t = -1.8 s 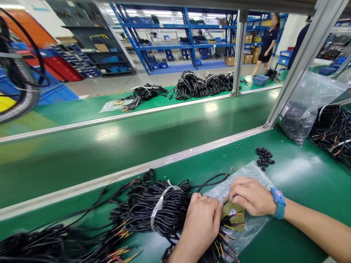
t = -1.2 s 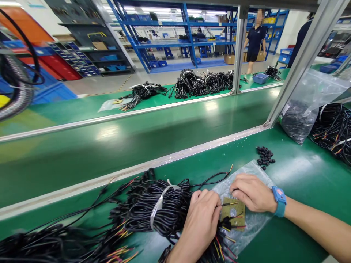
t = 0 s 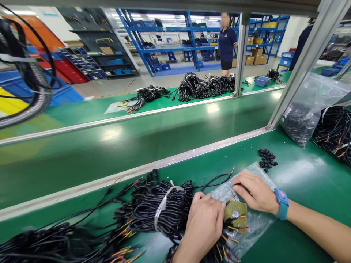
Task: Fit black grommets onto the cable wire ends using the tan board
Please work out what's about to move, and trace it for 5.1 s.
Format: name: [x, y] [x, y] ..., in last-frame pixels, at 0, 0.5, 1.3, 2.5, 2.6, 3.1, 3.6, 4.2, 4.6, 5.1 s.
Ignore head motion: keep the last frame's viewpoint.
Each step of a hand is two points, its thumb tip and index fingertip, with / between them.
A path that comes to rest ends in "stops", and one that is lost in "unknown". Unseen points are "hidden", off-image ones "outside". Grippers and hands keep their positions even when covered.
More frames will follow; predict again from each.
black cable with colored wire ends: [229, 200] [225, 192] [223, 192] [226, 202] [226, 202] [225, 206] [225, 204] [225, 206] [224, 202] [224, 203]
small black grommet: hidden [236, 179] [235, 184] [231, 200] [230, 201] [228, 206] [228, 203] [228, 206] [228, 201] [227, 202]
left hand: [224, 203]/[220, 219] [214, 199]/[218, 208] [213, 199]/[217, 208] [223, 206]/[226, 209] [224, 206]/[226, 212] [223, 206]/[223, 218] [223, 204]/[225, 212] [222, 204]/[223, 216] [223, 203]/[226, 207] [221, 203]/[222, 212]
right hand: [235, 189]/[233, 190] [236, 180]/[231, 178] [235, 186]/[230, 185] [230, 204]/[231, 202] [230, 205]/[231, 204] [229, 209]/[227, 212] [230, 205]/[230, 205] [226, 209]/[228, 211] [228, 204]/[227, 202] [227, 205]/[226, 206]

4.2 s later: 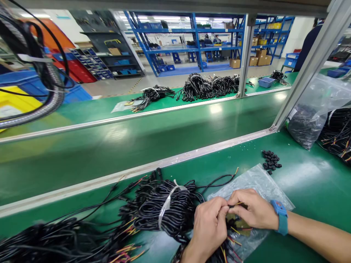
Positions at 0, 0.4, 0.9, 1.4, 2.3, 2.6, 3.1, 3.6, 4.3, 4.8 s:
black cable with colored wire ends: [228, 207] [227, 202] [227, 203] [224, 199] [226, 202] [227, 202] [227, 202] [227, 202] hidden hidden
small black grommet: [231, 207] [231, 202] [230, 203] [228, 198] [229, 202] [230, 201] [229, 202] [229, 202] hidden hidden
black cable with colored wire ends: [225, 183] [225, 183] [225, 183] [225, 183] [225, 183] [225, 183] [225, 183] [225, 183] [225, 183] [227, 190]
left hand: [225, 204]/[226, 216] [227, 203]/[229, 208] [224, 204]/[225, 212] [225, 202]/[228, 205] [223, 202]/[225, 211] [224, 201]/[226, 208] [224, 201]/[226, 210] [224, 201]/[227, 211] [221, 201]/[222, 192] [220, 201]/[220, 194]
right hand: [229, 210]/[231, 212] [232, 205]/[230, 203] [230, 206]/[229, 206] [229, 203]/[230, 201] [228, 205]/[227, 206] [231, 206]/[228, 203] [231, 204]/[227, 204] [230, 205]/[227, 205] [265, 163]/[266, 165] [260, 160]/[261, 165]

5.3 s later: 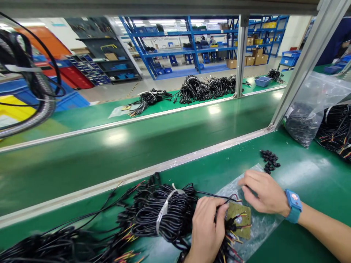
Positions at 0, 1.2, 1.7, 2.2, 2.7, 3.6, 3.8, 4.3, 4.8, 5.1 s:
black cable with colored wire ends: [227, 202] [227, 201] [228, 201] [228, 206] stops
left hand: [223, 205]/[226, 207] [225, 207]/[227, 206] [224, 207]/[228, 208] [225, 209]/[228, 215] [224, 208]/[226, 219] [225, 205]/[224, 218] [224, 205]/[225, 216] [224, 208]/[226, 214] [223, 206]/[223, 218] [222, 207]/[223, 219]
right hand: [246, 189]/[240, 190] [239, 199]/[233, 195] [237, 202]/[233, 199] [241, 202]/[242, 206] [241, 203]/[240, 206] [236, 200]/[238, 202] [236, 200]/[238, 202] [240, 202]/[241, 205] stops

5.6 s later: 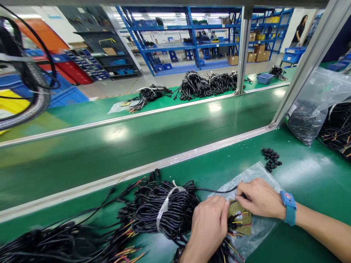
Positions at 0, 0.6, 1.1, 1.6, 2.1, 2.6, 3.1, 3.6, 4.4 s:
black cable with colored wire ends: [231, 202] [227, 195] [225, 212] [221, 217] [224, 220] [228, 219] [230, 215] [230, 213] [226, 212]
small black grommet: [243, 195] [239, 184] [234, 205] [236, 192] [238, 191] [238, 198] [239, 212] [239, 212] hidden
left hand: [225, 202]/[224, 215] [222, 201]/[224, 209] [232, 213]/[233, 206] [230, 216]/[231, 212] [232, 224]/[235, 223] [229, 226]/[235, 222] [228, 215]/[231, 223] [230, 214]/[232, 224] [231, 214]/[234, 215]
right hand: [240, 195]/[241, 199] [239, 186]/[233, 180] [237, 205]/[234, 207] [237, 195]/[233, 191] [239, 194]/[235, 197] [236, 204]/[234, 199] [234, 228]/[236, 215] [233, 226]/[236, 215] [237, 220]/[227, 211]

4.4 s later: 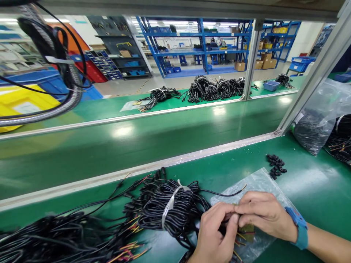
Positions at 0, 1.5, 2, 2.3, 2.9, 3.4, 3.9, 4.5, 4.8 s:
black cable with colored wire ends: [230, 214] [232, 208] [232, 207] [232, 208] [229, 203] [231, 208] stops
left hand: [235, 217]/[238, 219] [233, 208]/[235, 217] [230, 207]/[234, 215] [230, 207]/[233, 216] [230, 205]/[233, 207] [229, 205]/[231, 216] [230, 205]/[233, 208] [228, 205]/[230, 216] [228, 205]/[230, 216]
right hand: [240, 224]/[232, 214] [238, 212]/[235, 211] [238, 209]/[237, 210] [237, 210]/[236, 212] [236, 205]/[235, 205] [235, 210]/[234, 211] [236, 207]/[233, 207] [234, 209]/[233, 211] [234, 209]/[232, 210]

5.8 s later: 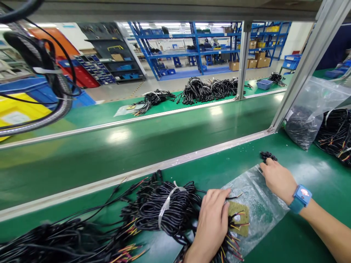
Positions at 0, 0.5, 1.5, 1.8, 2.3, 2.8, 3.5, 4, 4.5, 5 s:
black cable with colored wire ends: [229, 198] [228, 199] [229, 204] [229, 207] stops
left hand: [227, 203]/[233, 195] [223, 204]/[228, 207] [223, 205]/[226, 212] [222, 206]/[224, 215] [222, 204]/[223, 217] [223, 208]/[225, 214] [223, 203]/[224, 215] [224, 201]/[223, 214] [224, 202]/[223, 213] [223, 209]/[224, 215]
right hand: [268, 171]/[265, 173] [272, 173]/[264, 175] [242, 195]/[236, 198] [242, 202]/[237, 206] [242, 207]/[239, 211] [244, 209]/[242, 213] [243, 208]/[239, 210] [242, 208]/[240, 210] [242, 200]/[234, 199] [245, 200]/[234, 198]

